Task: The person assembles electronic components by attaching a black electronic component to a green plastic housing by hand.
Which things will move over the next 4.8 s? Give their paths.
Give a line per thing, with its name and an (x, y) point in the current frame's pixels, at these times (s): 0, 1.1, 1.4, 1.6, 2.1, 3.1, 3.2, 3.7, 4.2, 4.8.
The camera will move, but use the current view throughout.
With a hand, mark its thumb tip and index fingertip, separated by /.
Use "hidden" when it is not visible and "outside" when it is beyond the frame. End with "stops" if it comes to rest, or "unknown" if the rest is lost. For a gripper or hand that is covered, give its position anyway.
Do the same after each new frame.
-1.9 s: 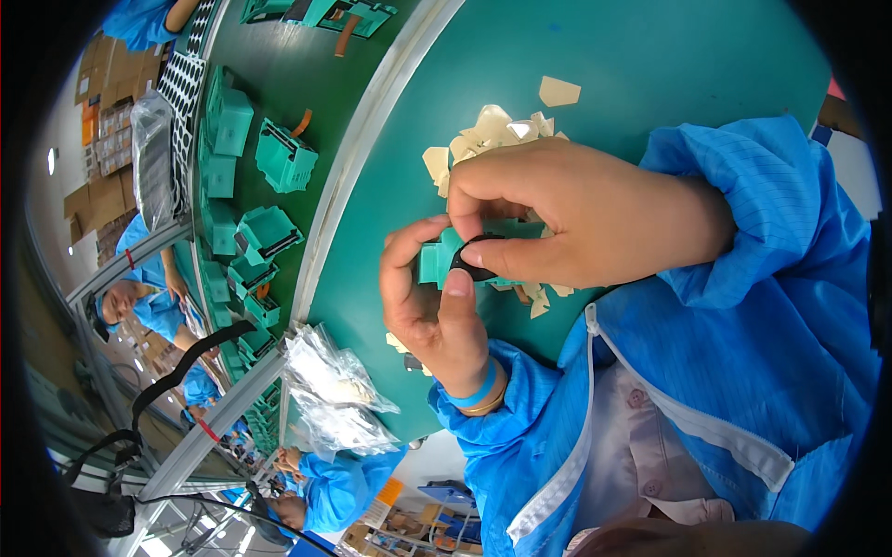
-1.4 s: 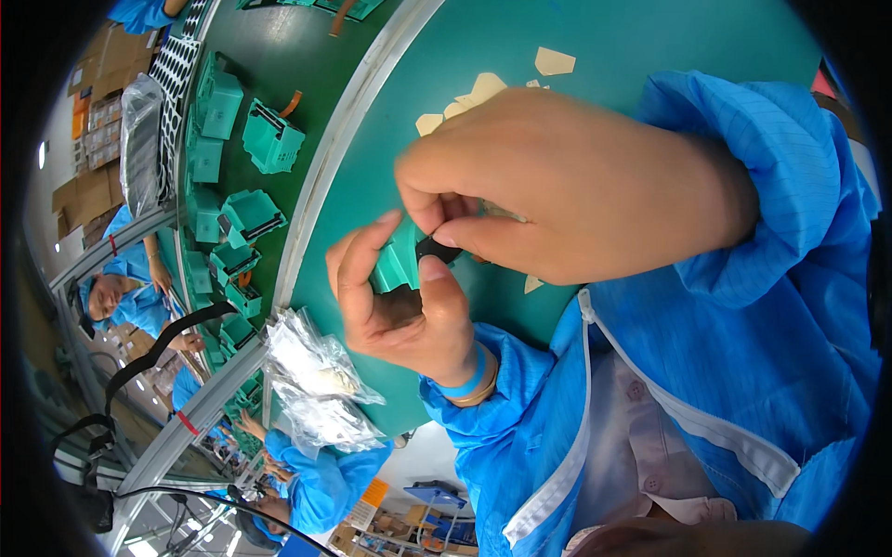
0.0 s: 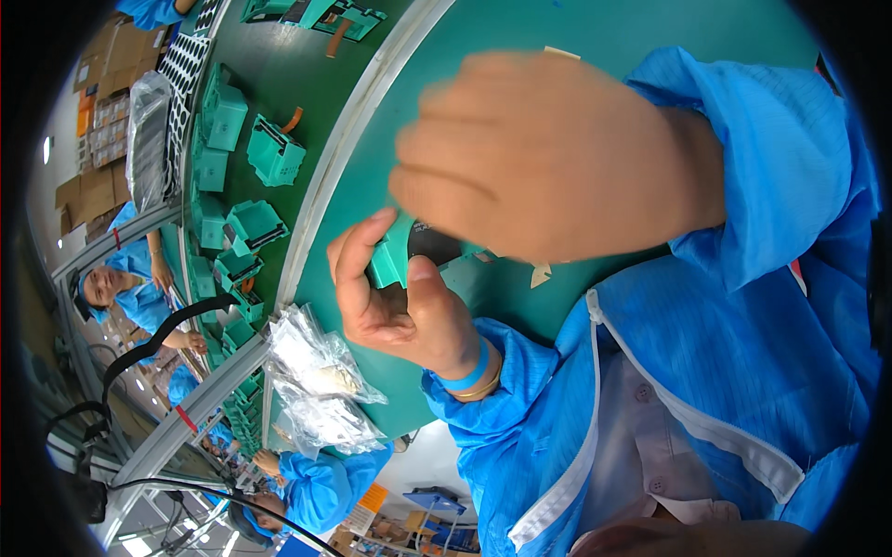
green plastic housing: (415, 251) (338, 279) (162, 140) (228, 170) stops
black flexible component: (435, 244) (296, 298) (123, 149) (197, 182) (198, 179) (199, 170) stops
black flexible component: hidden hidden (374, 352) (374, 352) (367, 370) (411, 328) (418, 278) (429, 145) (442, 166) (401, 167)
left hand: (416, 251)/(379, 213) (283, 393)/(238, 271) (292, 409)/(268, 390) (343, 396)/(308, 386) (364, 389)/(344, 378) (409, 390)/(395, 408) (417, 335)/(351, 344) (438, 165)/(402, 157) (452, 169)/(413, 166) (401, 188)/(387, 182)
right hand: (462, 211)/(435, 181) (283, 280)/(337, 258) (109, 140)/(151, 126) (214, 178)/(221, 147) (213, 187)/(214, 177) (392, 388)/(368, 361) (432, 316)/(367, 283) (483, 153)/(455, 126) (470, 153)/(450, 139) (480, 113)/(456, 105)

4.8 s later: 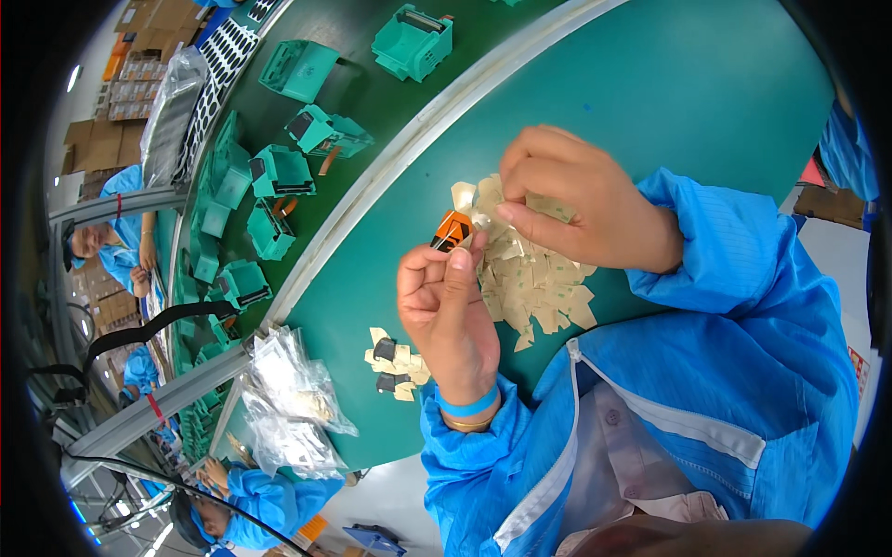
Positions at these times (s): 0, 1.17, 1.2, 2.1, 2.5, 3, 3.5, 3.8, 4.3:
green plastic housing: hidden hidden hidden outside outside outside outside outside (417, 28)
black flexible component: (452, 233) (476, 216) (478, 217) (490, 216) (472, 223) (438, 236) (484, 250) (410, 50) outside
left hand: (458, 253)/(446, 245) (487, 235)/(472, 224) (490, 235)/(475, 224) (500, 232)/(490, 224) (480, 246)/(468, 236) (452, 258)/(436, 248) (481, 292)/(503, 291) (436, 272)/(426, 258) (425, 305)/(343, 276)
right hand: (526, 208)/(512, 200) (512, 221)/(506, 207) (512, 219)/(506, 205) (522, 212)/(527, 201) (511, 228)/(511, 212) (530, 202)/(522, 197) (520, 246)/(521, 244) (425, 55)/(418, 27) (384, 27)/outside

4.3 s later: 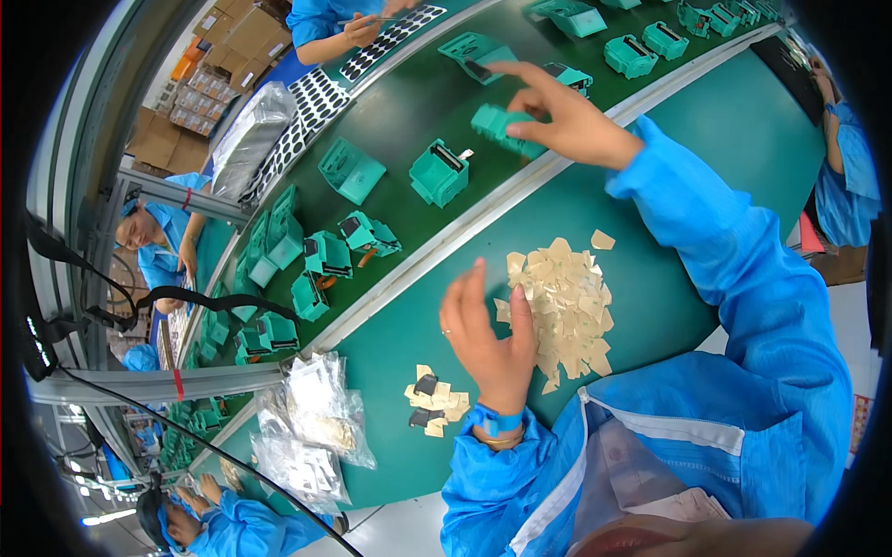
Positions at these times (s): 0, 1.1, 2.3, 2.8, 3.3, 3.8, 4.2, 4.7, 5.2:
green plastic housing: (507, 130) (518, 313) (520, 316) (519, 316) (521, 312) (540, 302) stops
black flexible component: (478, 70) (552, 275) (549, 277) (550, 278) (564, 276) (583, 274) (586, 270) stops
left hand: (516, 291)/(479, 261) (532, 286)/(520, 265) (537, 283)/(522, 266) (537, 285)/(525, 271) (540, 285)/(523, 265) (571, 274)/(556, 257) stops
right hand: (514, 135)/(488, 72) (551, 268)/(558, 269) (549, 269)/(550, 272) (550, 269)/(553, 273) (567, 271)/(571, 273) (587, 269)/(594, 270) (589, 268)/(598, 265) stops

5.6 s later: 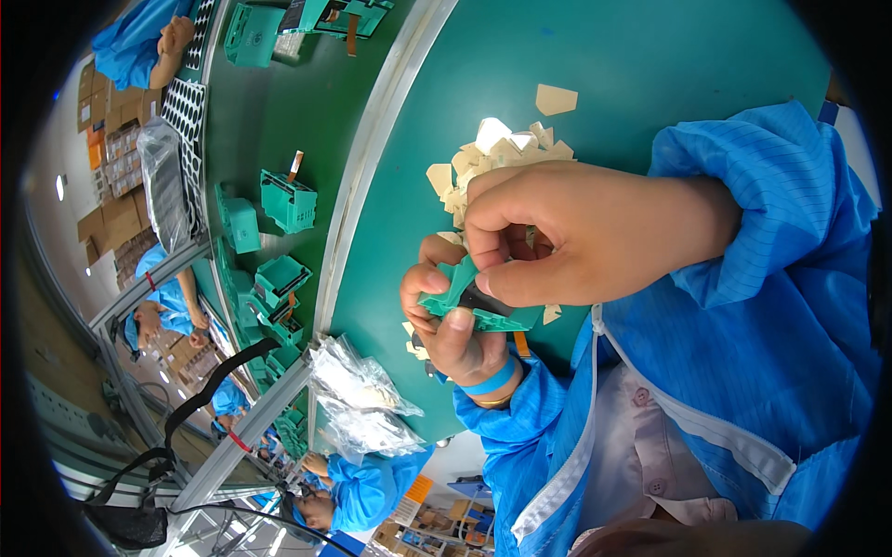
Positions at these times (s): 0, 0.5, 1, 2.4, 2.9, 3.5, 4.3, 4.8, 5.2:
green plastic housing: (470, 298) (468, 296) (470, 296) (388, 456) (238, 302) (242, 294) (247, 281) stops
black flexible component: (484, 298) (483, 295) (484, 294) (374, 469) (214, 296) (219, 293) (227, 288) stops
black flexible component: hidden hidden hidden hidden (376, 455) (384, 436) (413, 418) (418, 351) (411, 344)
left hand: (460, 311)/(435, 275) (462, 312)/(437, 277) (467, 313)/(439, 279) (369, 451)/(315, 387) (383, 463)/(344, 452) (396, 448)/(377, 446) (418, 425)/(390, 402) (395, 398)/(364, 394) (429, 356)/(382, 333)
right hand: (498, 288)/(513, 273) (501, 290)/(514, 273) (503, 288)/(516, 271) (397, 451)/(380, 416) (218, 276)/(225, 263) (244, 371)/(235, 351) (415, 443)/(395, 436) (430, 356)/(421, 343) (418, 352)/(394, 341)

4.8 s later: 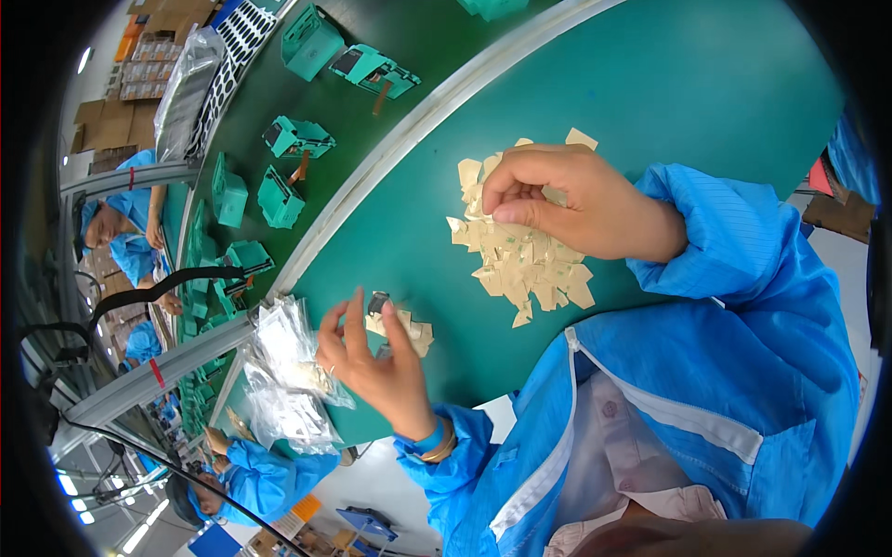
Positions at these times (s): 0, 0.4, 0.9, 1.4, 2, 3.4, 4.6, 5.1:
black flexible component: (484, 214) (474, 212) (477, 203) (471, 200) (488, 201) (478, 189) (470, 211) (475, 179)
left hand: (394, 306)/(367, 289) (480, 233)/(445, 201) (486, 213)/(439, 184) (477, 220)/(431, 190) (489, 221)/(457, 192) (483, 201)/(472, 195) (459, 235)/(462, 228) (471, 227)/(478, 214)
right hand: (500, 213)/(494, 203) (492, 207)/(483, 184) (498, 207)/(492, 191) (517, 165)/(519, 156) (500, 190)/(487, 182) (506, 190)/(509, 179) (509, 189)/(510, 184) (486, 161)/(489, 159)

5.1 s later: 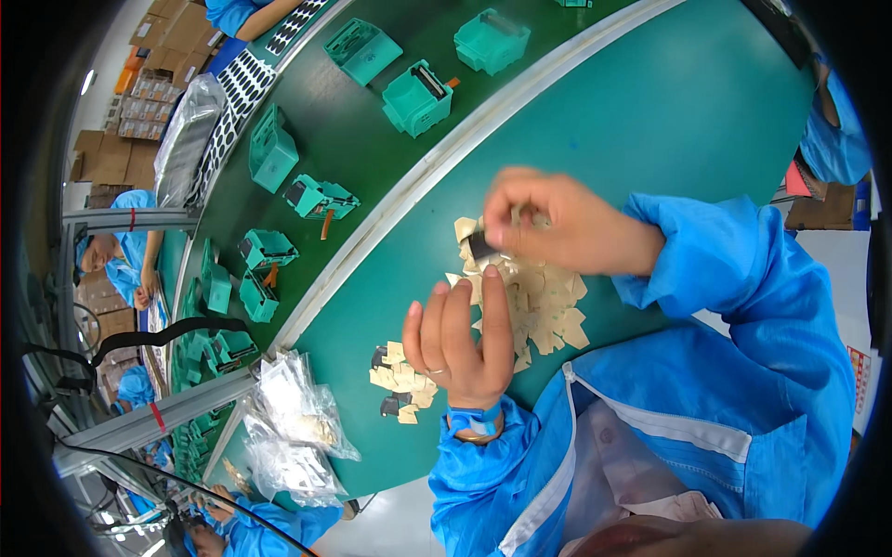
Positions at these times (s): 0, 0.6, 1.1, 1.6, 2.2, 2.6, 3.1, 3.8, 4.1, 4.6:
green plastic housing: (491, 42) (452, 135) (483, 320) (472, 299) (475, 293) (469, 296) (466, 298) (467, 298) (469, 298) (479, 289)
black flexible component: (482, 245) (417, 37) (467, 218) (502, 281) (500, 279) (497, 285) (492, 284) (494, 283) (495, 283) (504, 275)
left hand: (479, 288)/(487, 276) (462, 299)/(404, 273) (490, 304)/(463, 271) (484, 293)/(463, 269) (491, 290)/(469, 268) (489, 292)/(464, 271) (486, 292)/(463, 274) (485, 289)/(465, 275) (485, 291)/(468, 276) (493, 288)/(473, 269)
right hand: (492, 228)/(494, 226) (464, 106)/(437, 40) (495, 255)/(475, 207) (499, 274)/(511, 271) (501, 272)/(504, 269) (498, 274)/(504, 275) (493, 274)/(503, 275) (493, 275)/(496, 275) (494, 274)/(495, 274) (504, 268)/(506, 266)

